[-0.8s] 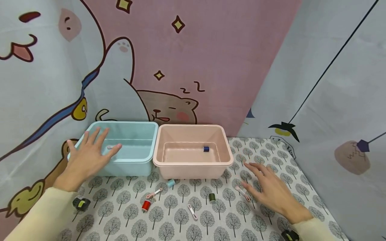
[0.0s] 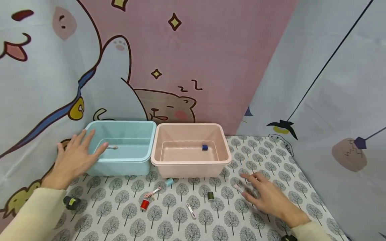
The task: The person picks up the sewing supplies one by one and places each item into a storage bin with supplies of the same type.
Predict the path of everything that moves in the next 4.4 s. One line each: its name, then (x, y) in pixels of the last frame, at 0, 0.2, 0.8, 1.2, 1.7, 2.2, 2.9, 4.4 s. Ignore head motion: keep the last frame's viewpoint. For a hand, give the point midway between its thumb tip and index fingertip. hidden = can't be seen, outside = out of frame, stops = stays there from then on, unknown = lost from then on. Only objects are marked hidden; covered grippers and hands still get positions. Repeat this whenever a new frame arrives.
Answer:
small pink and white thread snips: (240, 191) (240, 191) (240, 191) (240, 190) (240, 190) (245, 182) (241, 160) (165, 135)
left hand: (102, 136) (102, 137) (98, 139) (96, 140) (95, 142) unknown
right hand: (245, 185) (244, 187) (244, 189) (244, 191) (244, 191) (248, 182) (248, 162) (173, 136)

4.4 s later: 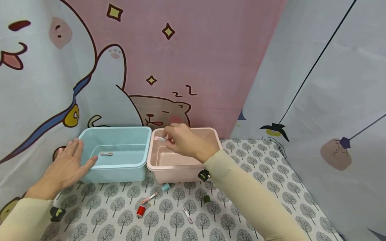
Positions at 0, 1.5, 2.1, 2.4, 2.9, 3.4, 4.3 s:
right hand: (169, 140) (127, 141) (137, 153) (148, 163) (168, 174) (187, 180) (206, 200)

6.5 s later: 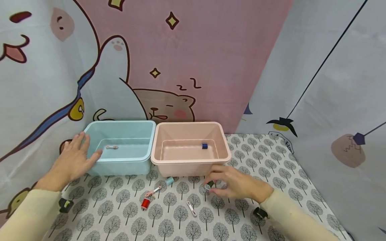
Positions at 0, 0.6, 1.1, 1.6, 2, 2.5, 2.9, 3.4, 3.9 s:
dark green thread spool: (209, 185) (205, 161) (200, 140) (197, 130) (196, 128) (192, 152) stops
right hand: (212, 189) (206, 166) (201, 142) (198, 132) (197, 130) (197, 129) (198, 131) (200, 136) (201, 143)

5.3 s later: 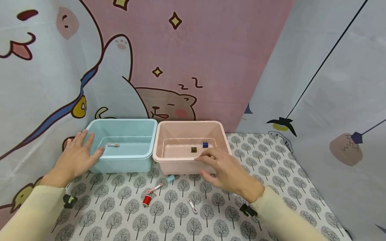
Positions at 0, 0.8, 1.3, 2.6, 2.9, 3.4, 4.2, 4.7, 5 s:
small pink and white thread snips: (192, 206) (192, 206) (192, 206) (193, 204) (192, 204) (188, 201) (182, 191) (178, 179) (172, 172)
right hand: (202, 167) (198, 188) (195, 201) (192, 207) (191, 207) (187, 205) (181, 194) (176, 181) (172, 175)

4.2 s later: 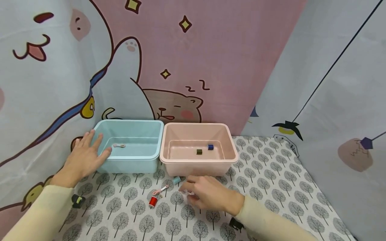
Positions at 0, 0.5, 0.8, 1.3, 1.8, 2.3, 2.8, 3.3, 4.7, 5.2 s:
small pink and white thread snips: (189, 193) (185, 181) (180, 173) (175, 162) (169, 150) (161, 138) (152, 129) (148, 123) (150, 146) (150, 146)
right hand: (188, 196) (183, 183) (179, 176) (174, 163) (167, 152) (159, 138) (150, 128) (148, 122) (155, 130) (157, 140)

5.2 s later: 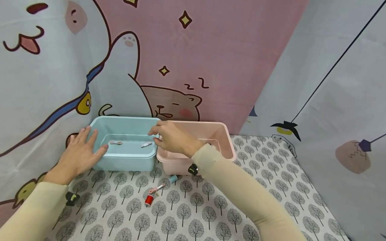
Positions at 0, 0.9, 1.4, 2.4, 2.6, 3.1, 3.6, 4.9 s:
right hand: (155, 138) (158, 157) (157, 167) (159, 185) (158, 187) (157, 191) stops

